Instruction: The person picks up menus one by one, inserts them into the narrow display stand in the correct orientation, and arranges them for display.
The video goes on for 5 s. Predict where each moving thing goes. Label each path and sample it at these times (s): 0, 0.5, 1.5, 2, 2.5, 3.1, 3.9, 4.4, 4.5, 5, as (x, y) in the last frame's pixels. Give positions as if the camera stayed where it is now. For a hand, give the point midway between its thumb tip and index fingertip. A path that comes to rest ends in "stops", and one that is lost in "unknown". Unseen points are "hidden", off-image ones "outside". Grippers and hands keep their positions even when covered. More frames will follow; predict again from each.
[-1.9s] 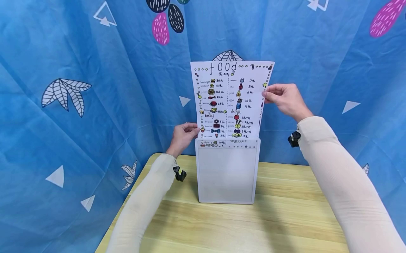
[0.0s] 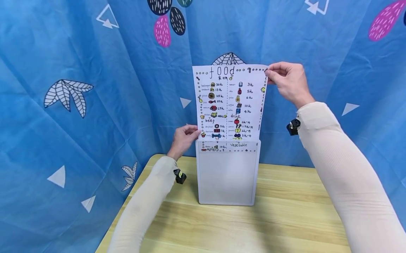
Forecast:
hand-drawn paper food menu: (229, 112) (230, 112) (230, 115) (229, 116) (229, 118) (229, 119) (229, 121) stops
right hand: (263, 71) (264, 73) (263, 75) (262, 77) (262, 78) (262, 81) (261, 83) stops

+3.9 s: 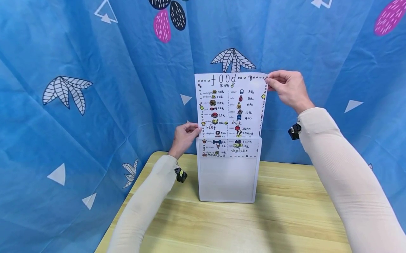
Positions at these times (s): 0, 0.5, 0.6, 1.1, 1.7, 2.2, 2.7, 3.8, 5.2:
hand-drawn paper food menu: (230, 118) (230, 119) (230, 119) (230, 120) (230, 122) (229, 122) (229, 123) (230, 124) (230, 129)
left hand: (198, 128) (198, 128) (198, 127) (199, 127) (198, 128) (198, 128) (197, 118) (194, 83) (195, 89)

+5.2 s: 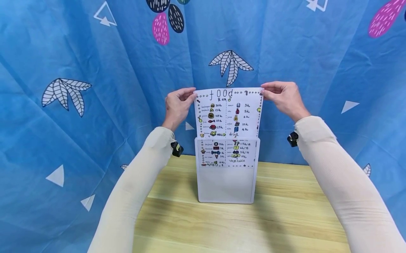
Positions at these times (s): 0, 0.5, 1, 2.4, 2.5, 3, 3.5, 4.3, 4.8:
hand-drawn paper food menu: (228, 130) (228, 131) (228, 133) (228, 139) (228, 139) (228, 141) (228, 142) (227, 145) (227, 147)
left hand: (193, 91) (193, 92) (193, 95) (194, 101) (194, 101) (194, 103) (194, 105) (194, 109) (195, 111)
right hand: (259, 89) (258, 90) (258, 92) (257, 100) (257, 100) (256, 102) (257, 104) (255, 107) (255, 109)

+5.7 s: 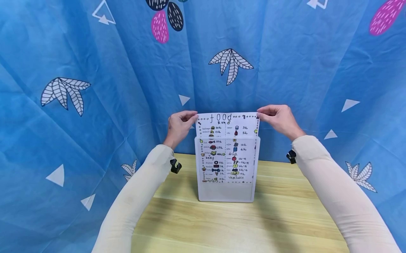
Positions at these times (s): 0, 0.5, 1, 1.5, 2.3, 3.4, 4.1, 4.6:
hand-drawn paper food menu: (227, 150) (227, 153) (227, 155) (227, 157) (227, 162) (227, 166) (227, 169) (227, 170)
left hand: (195, 114) (195, 117) (195, 120) (196, 123) (197, 127) (197, 133) (198, 136) (198, 138)
right hand: (255, 113) (255, 117) (254, 119) (254, 122) (254, 127) (253, 133) (252, 135) (252, 137)

